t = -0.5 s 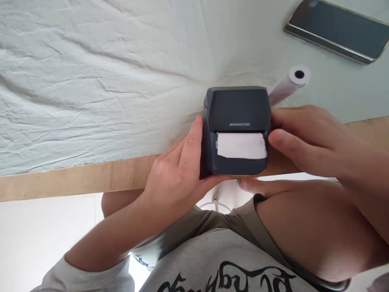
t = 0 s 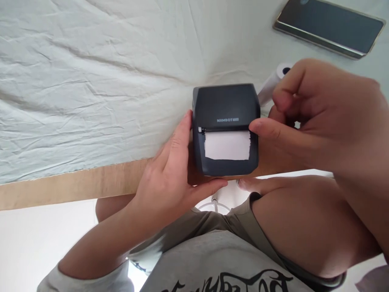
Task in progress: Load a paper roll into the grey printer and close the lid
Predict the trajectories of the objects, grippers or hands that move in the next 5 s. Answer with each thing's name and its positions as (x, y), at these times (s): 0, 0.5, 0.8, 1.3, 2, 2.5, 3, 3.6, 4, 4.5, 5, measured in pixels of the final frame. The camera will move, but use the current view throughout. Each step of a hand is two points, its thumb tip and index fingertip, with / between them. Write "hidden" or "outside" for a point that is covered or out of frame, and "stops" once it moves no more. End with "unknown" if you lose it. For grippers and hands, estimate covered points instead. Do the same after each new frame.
grey label printer with hinged lid: (226, 131) (226, 130) (225, 132) (225, 135) (226, 133) (225, 133) (234, 130) stops
white paper roll with wide black core: hidden (225, 116) (223, 120) (266, 102) (347, 68) (312, 81) (319, 67) (337, 46) stops
white paper roll with narrow core: (274, 84) (274, 84) (274, 84) (274, 84) (274, 84) (274, 84) (274, 84) (275, 79) (280, 93) (278, 89) (253, 90)
left hand: (228, 182)/(199, 106) (232, 179)/(202, 98) (228, 179)/(201, 107) (224, 176)/(200, 108) (218, 171)/(212, 118) (218, 168)/(215, 138) (228, 167)/(225, 135) (224, 168)/(225, 129) (223, 166)/(224, 135) (219, 166)/(221, 132) (229, 170)/(223, 119)
right hand: (243, 114)/(276, 116) (238, 87)/(236, 97) (231, 113)/(233, 112) unknown

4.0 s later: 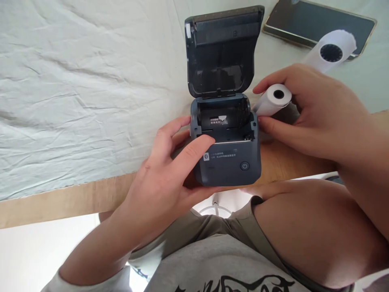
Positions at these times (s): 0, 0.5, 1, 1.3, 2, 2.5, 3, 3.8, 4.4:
white paper roll with narrow core: (272, 101) (270, 97) (244, 99) (229, 100) (221, 131) (224, 132) stops
left hand: (217, 176)/(216, 146) (213, 176)/(212, 143) (223, 181)/(213, 131) (221, 184)/(210, 132) (206, 178)/(222, 147) (206, 181)/(219, 172) (207, 180)/(223, 174) (215, 182)/(214, 137) (220, 186)/(202, 127)

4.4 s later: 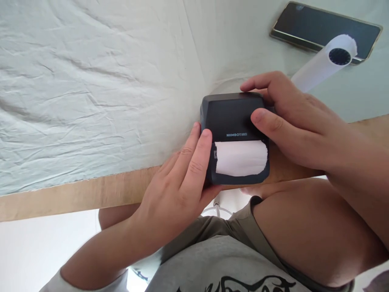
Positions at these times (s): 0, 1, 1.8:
left hand: (227, 183)/(216, 122) (235, 181)/(209, 101) (223, 178)/(208, 126)
right hand: (247, 115)/(234, 97) (266, 111)/(233, 92) (263, 71)/(256, 82)

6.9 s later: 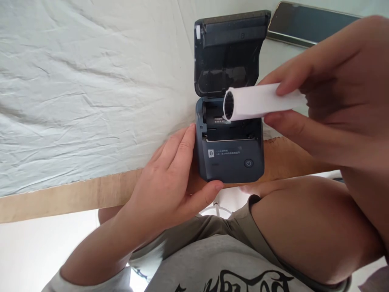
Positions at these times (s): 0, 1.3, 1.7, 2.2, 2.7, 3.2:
white paper roll with wide black core: (263, 101) (229, 103) (228, 125) (231, 129) stops
left hand: (218, 179)/(205, 123) (219, 181)/(203, 123) (220, 181)/(204, 112) (210, 176)/(228, 155) (211, 178)/(229, 162) (217, 183)/(218, 133)
right hand: (262, 109)/(268, 100) (234, 97)/(239, 108) (238, 127)/(250, 137) (257, 92)/(259, 98) (287, 70)/(269, 20) (228, 124)/(217, 101)

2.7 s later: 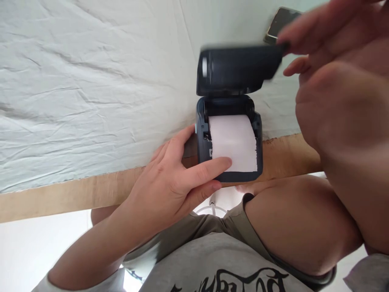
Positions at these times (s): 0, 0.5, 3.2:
left hand: (211, 177)/(228, 161) (217, 182)/(218, 133) (218, 180)/(202, 125)
right hand: (288, 74)/(271, 25) (229, 124)/(218, 101) (229, 81)/(244, 85)

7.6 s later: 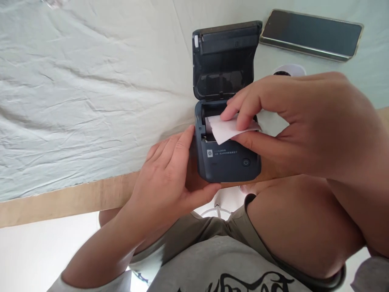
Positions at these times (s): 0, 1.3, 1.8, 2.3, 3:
left hand: (215, 178)/(202, 125) (214, 179)/(228, 160) (212, 176)/(212, 128) (211, 178)/(200, 122) (223, 181)/(203, 128)
right hand: (240, 125)/(241, 131) (288, 86)/(257, 82) (239, 130)/(268, 135) (242, 132)/(282, 131) (246, 115)/(269, 117)

